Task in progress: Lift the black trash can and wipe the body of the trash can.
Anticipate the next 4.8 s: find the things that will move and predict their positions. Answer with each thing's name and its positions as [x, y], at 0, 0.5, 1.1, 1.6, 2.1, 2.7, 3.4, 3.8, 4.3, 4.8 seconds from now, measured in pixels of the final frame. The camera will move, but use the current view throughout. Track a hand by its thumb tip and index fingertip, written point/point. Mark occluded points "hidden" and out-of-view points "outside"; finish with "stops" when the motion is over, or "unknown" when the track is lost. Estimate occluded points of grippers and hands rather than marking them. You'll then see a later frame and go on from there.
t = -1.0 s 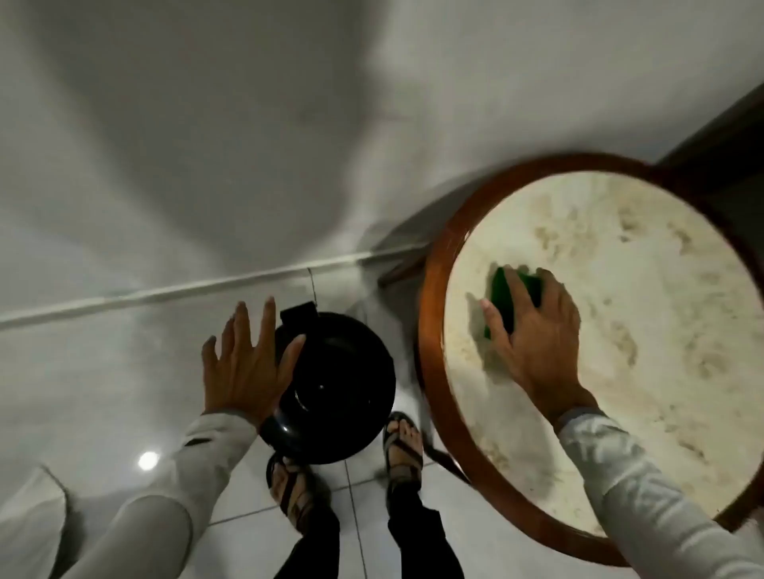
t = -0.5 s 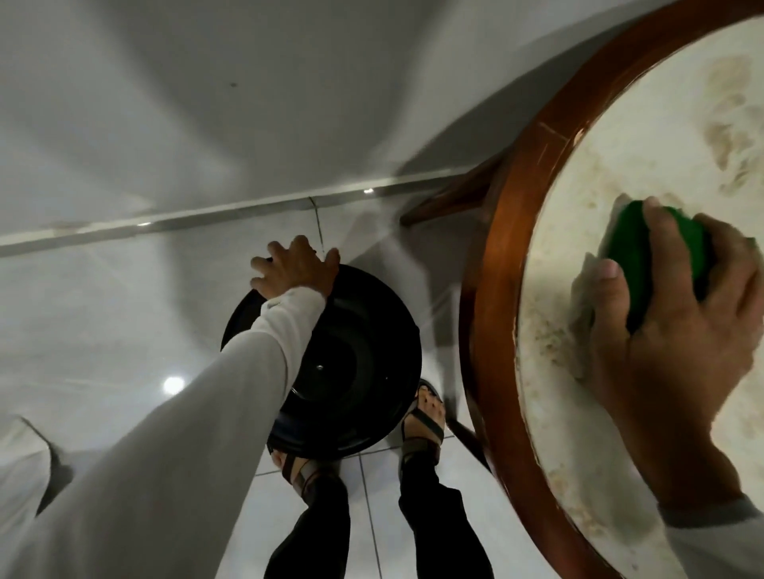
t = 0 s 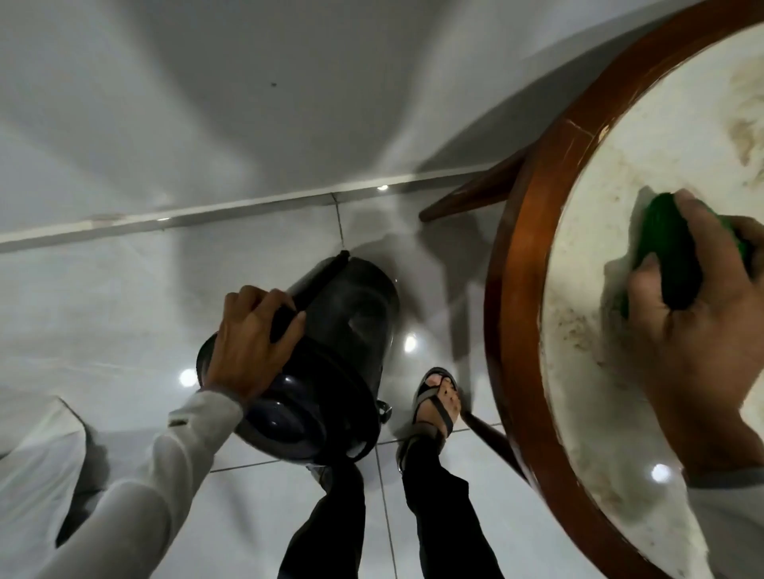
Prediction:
green cloth: [683, 253] [319, 385] [344, 286] [316, 353] [312, 329] [345, 296] [327, 329] [361, 299] [315, 361] [302, 352]
black lidded trash can: [310, 364] [279, 376] [276, 373] [294, 364] [282, 356] [261, 353] [261, 360] [267, 368] [247, 392] [257, 397]
left hand: [299, 316]/[287, 314] [265, 364]/[236, 320] [228, 366]/[212, 338] [218, 370]/[229, 353] [165, 335]/[205, 345] [114, 316]/[162, 323] [166, 318]/[136, 298] [201, 320]/[177, 292] [230, 373]/[160, 320] [248, 369]/[183, 329]
right hand: [643, 260]/[681, 204] [317, 386]/[319, 341] [329, 284]/[343, 262] [305, 356]/[309, 326] [298, 350]/[300, 312] [335, 297]/[343, 277] [322, 328]/[326, 294] [353, 288]/[361, 280] [306, 363]/[312, 329] [288, 359]/[294, 327]

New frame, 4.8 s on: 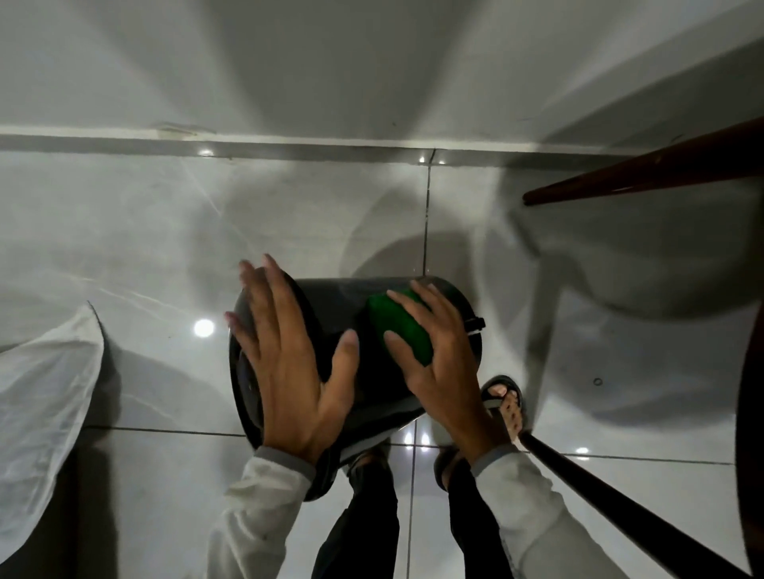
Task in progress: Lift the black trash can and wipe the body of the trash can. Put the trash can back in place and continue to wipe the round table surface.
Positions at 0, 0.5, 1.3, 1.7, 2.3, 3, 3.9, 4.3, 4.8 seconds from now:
green cloth: [400, 325] [461, 344] [407, 379] [446, 349] [455, 362] [436, 343] [447, 302] [571, 204] [595, 226]
black lidded trash can: [349, 370] [361, 389] [360, 417] [356, 430] [355, 436] [356, 432] [381, 421] [404, 368] [432, 283]
left hand: [353, 332]/[273, 262] [414, 412]/[332, 325] [389, 435]/[317, 353] [390, 482]/[309, 385] [342, 436]/[317, 375] [367, 407]/[345, 349] [482, 446]/[418, 373] [462, 271]/[387, 270] [463, 156]/[381, 168]
right hand: [386, 330]/[390, 292] [454, 336]/[459, 319] [392, 385]/[395, 334] [440, 344]/[436, 332] [450, 354]/[441, 347] [436, 343]/[431, 325] [450, 299]/[443, 282] [604, 196]/[570, 173] [636, 214]/[589, 177]

